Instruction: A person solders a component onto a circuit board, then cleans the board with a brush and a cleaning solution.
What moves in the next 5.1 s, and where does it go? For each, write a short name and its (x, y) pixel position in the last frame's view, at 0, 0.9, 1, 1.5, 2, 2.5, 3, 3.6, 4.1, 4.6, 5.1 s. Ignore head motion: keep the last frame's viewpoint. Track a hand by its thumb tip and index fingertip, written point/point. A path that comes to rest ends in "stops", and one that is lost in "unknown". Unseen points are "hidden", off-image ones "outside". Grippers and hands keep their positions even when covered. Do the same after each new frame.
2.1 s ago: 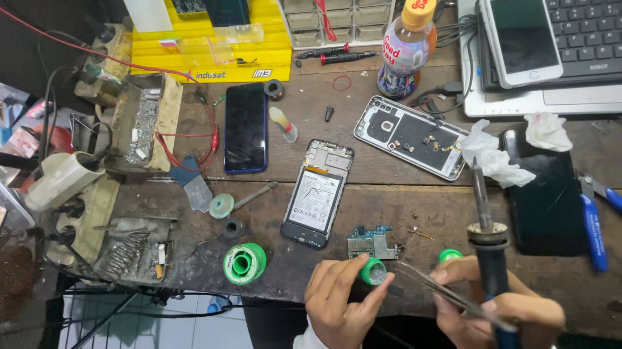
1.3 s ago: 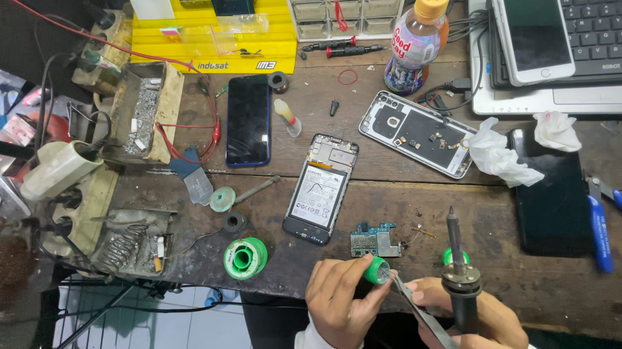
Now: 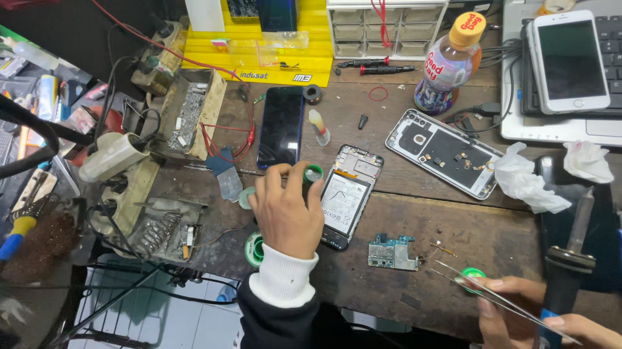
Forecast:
soldering iron with blue and black handle: (566, 274) outside outside (537, 309) (491, 330) (470, 323) (464, 320) stops
curved metal tweezers: (501, 301) (436, 319) (418, 317) (382, 271) (391, 269) stops
left hand: (318, 183)/(306, 166) (435, 317)/(455, 314) (413, 305)/(427, 305) (384, 275)/(383, 252) (393, 273)/(395, 255) stops
right hand: (482, 297)/(496, 286) outside/(452, 330) outside/(458, 329) outside/(513, 336) outside outside/(480, 342) outside/(471, 337) outside/(472, 336) stops

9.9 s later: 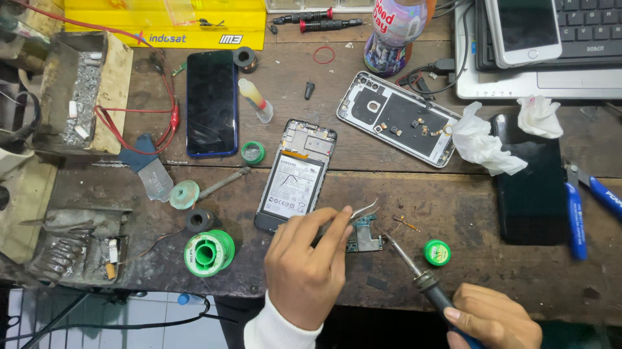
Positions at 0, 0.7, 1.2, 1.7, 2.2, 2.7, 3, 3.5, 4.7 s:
curved metal tweezers: (345, 220) (350, 201) (344, 204) stops
left hand: (344, 225)/(350, 210) (356, 203)/(357, 193) (363, 243)/(366, 217) (365, 242)/(362, 210) stops

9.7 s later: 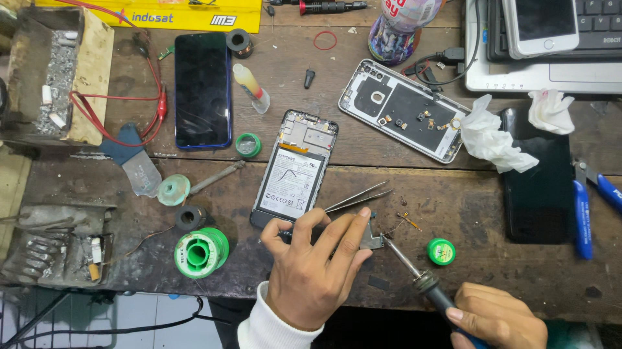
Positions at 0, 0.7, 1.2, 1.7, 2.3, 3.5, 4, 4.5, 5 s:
left hand: (368, 243)/(365, 210) (367, 243)/(365, 210) (366, 244)/(366, 208) (350, 242)/(373, 211) stops

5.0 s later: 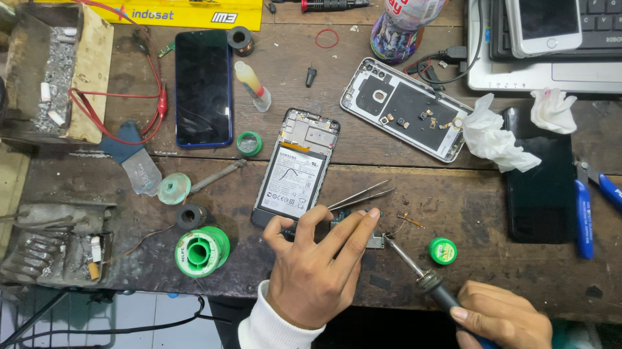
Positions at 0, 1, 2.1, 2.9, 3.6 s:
soldering iron with blue and black handle: (438, 291) (438, 290) (438, 289) (491, 270) (446, 301)
phone circuit board: (363, 232) (362, 232) (363, 232) (369, 243) (367, 245)
left hand: (353, 241)/(376, 211) (353, 242)/(376, 211) (353, 242)/(375, 211) (376, 247)/(370, 215) outside/(421, 315)
right hand: (452, 327)/(454, 313) (452, 322)/(453, 311) (452, 325)/(454, 312) (508, 313)/(518, 292) outside/(441, 328)

